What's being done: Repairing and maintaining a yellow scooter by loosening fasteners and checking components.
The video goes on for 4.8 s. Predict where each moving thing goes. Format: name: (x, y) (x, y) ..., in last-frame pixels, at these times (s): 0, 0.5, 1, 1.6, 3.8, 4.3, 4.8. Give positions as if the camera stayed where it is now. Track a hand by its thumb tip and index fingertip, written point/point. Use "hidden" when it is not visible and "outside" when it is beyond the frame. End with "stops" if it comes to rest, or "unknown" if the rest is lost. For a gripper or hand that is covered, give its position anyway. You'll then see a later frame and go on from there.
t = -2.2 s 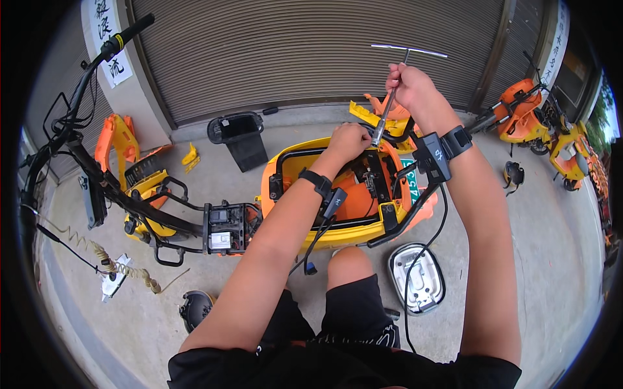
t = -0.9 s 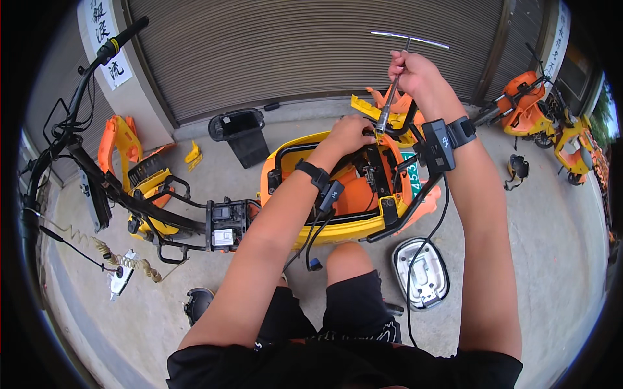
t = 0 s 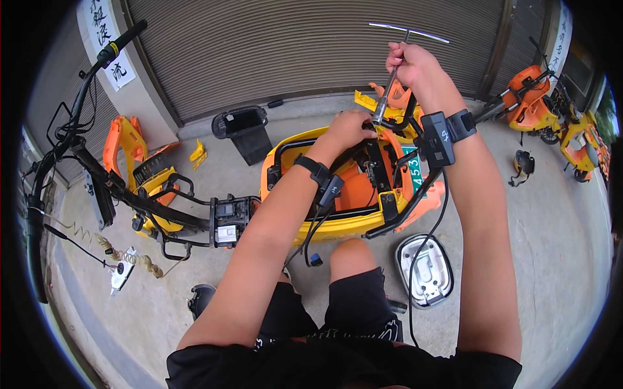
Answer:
T-handle socket wrench: (394, 73) (395, 71) (395, 70) (396, 71) (427, 56) (400, 68) (387, 65)
left hand: (374, 134)/(367, 125) (375, 132)/(364, 128) (372, 133)/(367, 127) (371, 128)/(362, 129) (342, 198)/(342, 204) (361, 207)/(376, 196) (373, 197)/(383, 195)
right hand: (398, 45)/(392, 45) (399, 44)/(395, 44) (398, 46)/(395, 43) (400, 46)/(395, 44) (404, 35)/(403, 32) stops

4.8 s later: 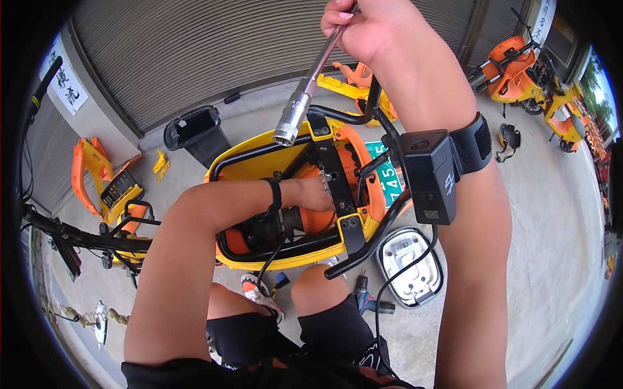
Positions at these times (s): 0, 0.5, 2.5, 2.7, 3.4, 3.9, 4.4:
T-handle socket wrench: (334, 39) (337, 36) hidden (381, 37) (336, 48) (343, 56) (347, 58)
left hand: (340, 205)/(352, 200) (345, 203)/(351, 199) (187, 326)/(191, 322) (170, 290)/(175, 286) (280, 226)/(275, 238) stops
right hand: (345, 1)/outside (346, 3)/outside outside outside outside outside outside

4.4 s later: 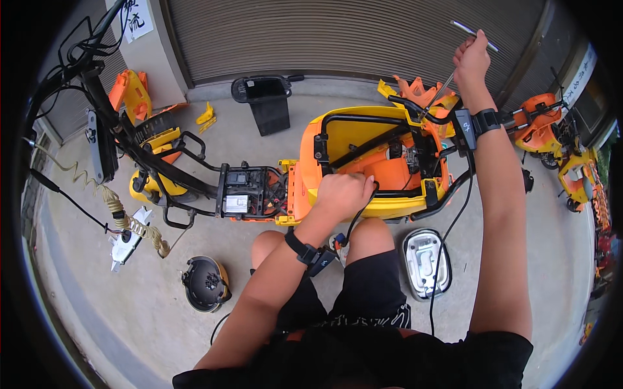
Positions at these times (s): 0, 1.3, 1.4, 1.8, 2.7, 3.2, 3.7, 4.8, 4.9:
right hand: (479, 33)/(469, 45) (452, 19)/(463, 44) (457, 20)/(466, 46) (460, 23)/(467, 43) (447, 25)/(456, 49) (455, 33)/(465, 55) (454, 35)/(465, 55) (445, 35)/(456, 47) (452, 46)/(456, 44)

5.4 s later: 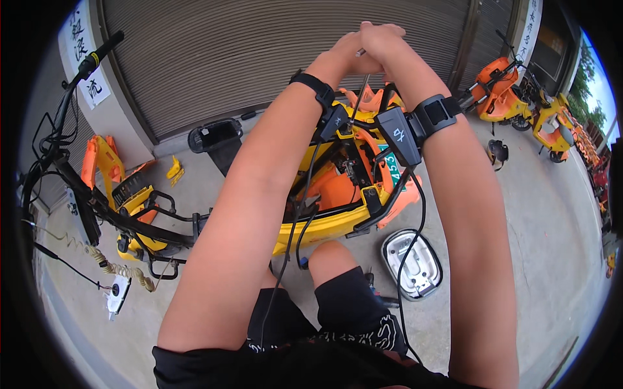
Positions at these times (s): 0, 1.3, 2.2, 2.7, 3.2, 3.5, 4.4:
T-handle socket wrench: (368, 76) (350, 86) (365, 71) (364, 77) (370, 82) (365, 80) (362, 87)
left hand: (381, 62)/(392, 42) (333, 62)/(324, 36) (335, 197)/(327, 187) (322, 189)/(316, 197) (323, 191)/(316, 195) (336, 158)/(332, 151) (354, 134)/(346, 128)
right hand: (363, 23)/(381, 31) (340, 44)/(344, 36) (371, 45)/(364, 46) (370, 45)/(367, 49) (381, 46)/(371, 51) (375, 47)/(369, 50) (373, 47)/(363, 54)

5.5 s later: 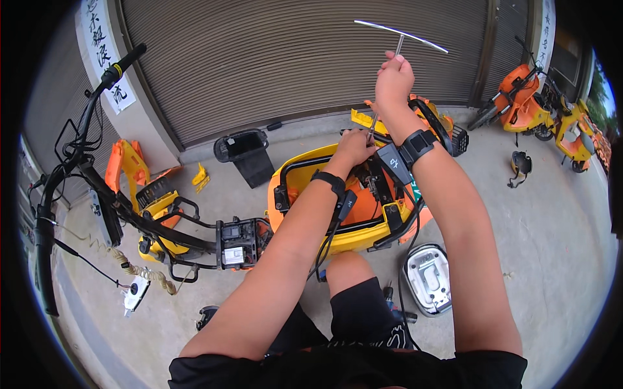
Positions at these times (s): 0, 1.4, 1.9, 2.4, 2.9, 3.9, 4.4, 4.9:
T-handle socket wrench: (386, 88) (465, 280) (375, 306) (273, 207) (291, 203) (286, 209) hidden hidden
black tubular rear rack: (414, 165) (414, 165) (414, 165) (414, 165) (424, 151) (447, 174) (450, 174) (462, 166)
left hand: (376, 150)/(368, 143) (223, 335)/(227, 336) (262, 321)/(283, 309) (280, 213)/(290, 225) (294, 207)/(303, 216) (289, 220)/(298, 230) unknown
right hand: (395, 54)/(383, 54) (468, 236)/(467, 253) (408, 239)/(391, 266) (447, 176)/(465, 160) (434, 154)/(429, 151) (461, 190)/(456, 181) (469, 189)/(463, 178) (475, 173)/(471, 167)

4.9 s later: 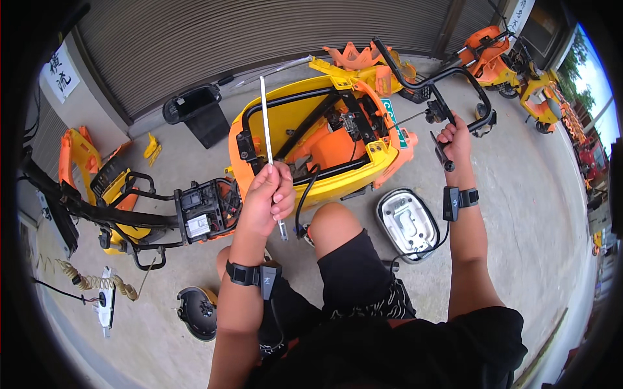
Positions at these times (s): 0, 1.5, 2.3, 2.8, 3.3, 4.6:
T-handle socket wrench: hidden hidden (286, 181) (189, 293) hidden hidden
black tubular rear rack: (444, 107) (417, 129) (421, 141) stops
cordless drill: (388, 265) (388, 265) (388, 265) (388, 265) (372, 259) (443, 270)
right hand: (456, 115)/(451, 109) (422, 146)/(416, 147) (448, 167)/(442, 165) (436, 218)/(430, 216) (375, 269)/(375, 252) (450, 264)/(448, 250)

